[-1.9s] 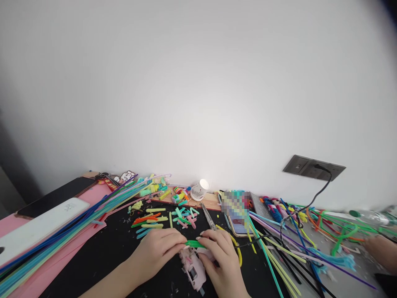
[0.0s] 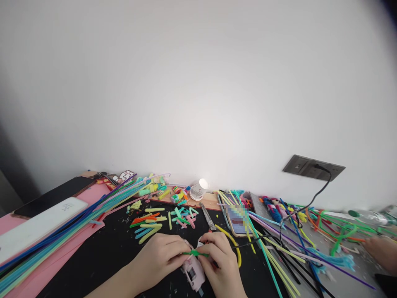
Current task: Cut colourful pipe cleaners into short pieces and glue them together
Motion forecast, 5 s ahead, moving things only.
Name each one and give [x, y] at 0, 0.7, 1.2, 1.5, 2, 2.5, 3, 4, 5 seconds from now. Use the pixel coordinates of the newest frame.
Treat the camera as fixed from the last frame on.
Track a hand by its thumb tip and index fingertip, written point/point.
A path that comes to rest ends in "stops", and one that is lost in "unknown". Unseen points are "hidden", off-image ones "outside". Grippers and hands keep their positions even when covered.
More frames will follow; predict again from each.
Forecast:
pink hot glue gun: [195, 270] [195, 270] [195, 270] [195, 270] [195, 270] [195, 270] [195, 270] [195, 270] [195, 261]
short green pipe cleaner pair: [195, 252] [197, 247] [197, 247] [198, 251] [194, 254] [194, 253] [198, 246] hidden [156, 210]
right hand: [205, 251]/[199, 255] [210, 247]/[204, 245] [211, 247]/[205, 251] [207, 250]/[200, 247] [203, 253]/[196, 257] [205, 253]/[198, 254] [208, 253]/[201, 241] [220, 238]/[220, 252] [222, 268]/[203, 244]

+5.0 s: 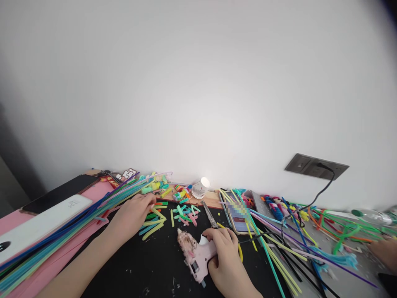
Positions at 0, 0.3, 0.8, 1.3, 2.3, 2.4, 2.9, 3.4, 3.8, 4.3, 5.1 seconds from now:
pink hot glue gun: [198, 254] [198, 248] [204, 240] [214, 232] [214, 232] [214, 232] [218, 236] [210, 242] [212, 240] [213, 243] [223, 233]
short pale yellow pipe cleaner pair: hidden hidden hidden hidden [163, 205] [166, 203] [192, 241] [195, 248] [195, 246] [198, 260] [196, 233]
short orange pipe cleaner piece: hidden hidden [152, 198] [172, 218] hidden hidden [151, 202] stops
left hand: [153, 203]/[155, 207] [159, 200]/[162, 199] [154, 194]/[156, 194] [174, 212]/[175, 213] [159, 208]/[158, 212] [161, 207]/[163, 209] [187, 240]/[188, 238] [196, 248]/[194, 243] [195, 249]/[194, 241] [196, 263]/[195, 253] [186, 235]/[186, 250]
right hand: [223, 263]/[205, 240] [221, 259]/[206, 233] [217, 250]/[209, 225] [220, 243]/[215, 226] [219, 244]/[214, 227] [219, 243]/[214, 226] [214, 240]/[211, 231] [208, 247]/[205, 236] [208, 244]/[205, 239] [209, 245]/[206, 240] [217, 237]/[213, 230]

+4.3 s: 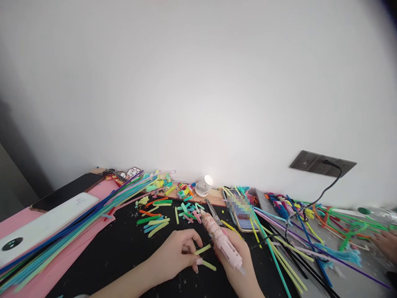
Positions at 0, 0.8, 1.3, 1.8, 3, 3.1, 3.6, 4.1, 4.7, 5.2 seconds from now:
pink hot glue gun: [221, 241] [230, 230] [218, 235] [216, 236] [218, 234] [218, 234] [220, 233] [221, 231] [222, 229] [224, 228]
short pale yellow pipe cleaner pair: [204, 257] [202, 231] [193, 211] stops
left hand: [202, 260]/[201, 250] [192, 233]/[193, 247] [185, 219]/[185, 234] stops
right hand: [216, 242]/[212, 237] [223, 234]/[219, 228] [215, 244]/[212, 240] [212, 246]/[207, 240] [213, 241]/[209, 228] [213, 241]/[209, 228] [215, 240]/[211, 226] [214, 235]/[209, 221] [218, 237]/[213, 222] [219, 235]/[216, 227]

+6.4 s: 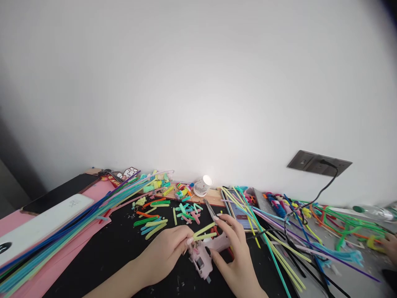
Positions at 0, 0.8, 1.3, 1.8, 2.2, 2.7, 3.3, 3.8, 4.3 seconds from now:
short pale yellow pipe cleaner pair: [205, 233] [203, 244] [200, 246] [201, 247] [202, 246] [202, 245] [202, 242] [203, 247] [204, 246]
left hand: [190, 235]/[189, 251] [193, 244]/[197, 255] [194, 245]/[200, 248] [194, 246]/[203, 246] [193, 245]/[202, 247] [193, 242]/[200, 246] [193, 241]/[201, 237] [194, 246]/[202, 241] [195, 248]/[200, 244]
right hand: [217, 245]/[215, 222] [214, 243]/[207, 242] [212, 246]/[205, 246] [212, 245]/[205, 246] [212, 247]/[205, 247] [210, 247]/[206, 246] [212, 246]/[208, 251] [211, 250]/[209, 260] [210, 247]/[210, 260]

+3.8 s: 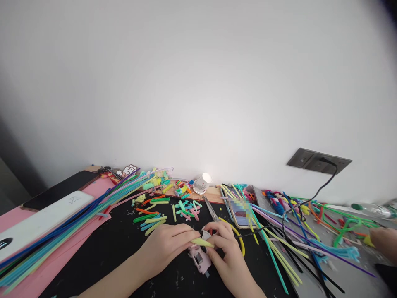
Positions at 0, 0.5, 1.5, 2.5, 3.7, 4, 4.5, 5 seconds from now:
short pale yellow pipe cleaner pair: [202, 243] [202, 242] [200, 243] [201, 242] [205, 233] stops
left hand: [192, 242]/[200, 237] [193, 243]/[199, 239] [194, 244]/[199, 245] [192, 243]/[197, 245] [182, 223]/[184, 233] [180, 220]/[176, 233] [176, 213]/[176, 223] [174, 210]/[172, 223]
right hand: [210, 246]/[207, 255] [209, 243]/[208, 255] [209, 243]/[201, 245] [211, 242]/[204, 244] [216, 235]/[211, 238] stops

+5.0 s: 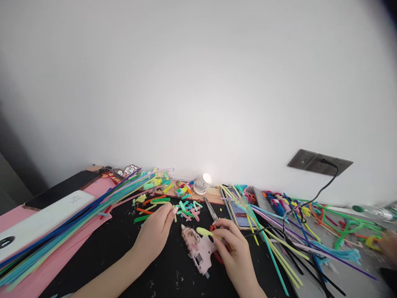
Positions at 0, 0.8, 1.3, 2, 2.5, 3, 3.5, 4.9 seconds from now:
short pale yellow pipe cleaner pair: [205, 233] [205, 233] [205, 233] [201, 237] [199, 242] [200, 243] [199, 241] [200, 239]
left hand: [175, 210]/[172, 223] [168, 207]/[173, 198] [169, 210]/[176, 200] [191, 239]/[197, 229] [193, 243]/[198, 244] [193, 243]/[198, 246] [193, 242]/[197, 242] [191, 241]/[195, 243]
right hand: [217, 235]/[211, 238] [217, 236]/[211, 238] [217, 237]/[211, 239] [214, 241]/[208, 244] [211, 243]/[204, 247] [211, 243]/[204, 247] [211, 242]/[205, 246] [214, 241]/[207, 243]

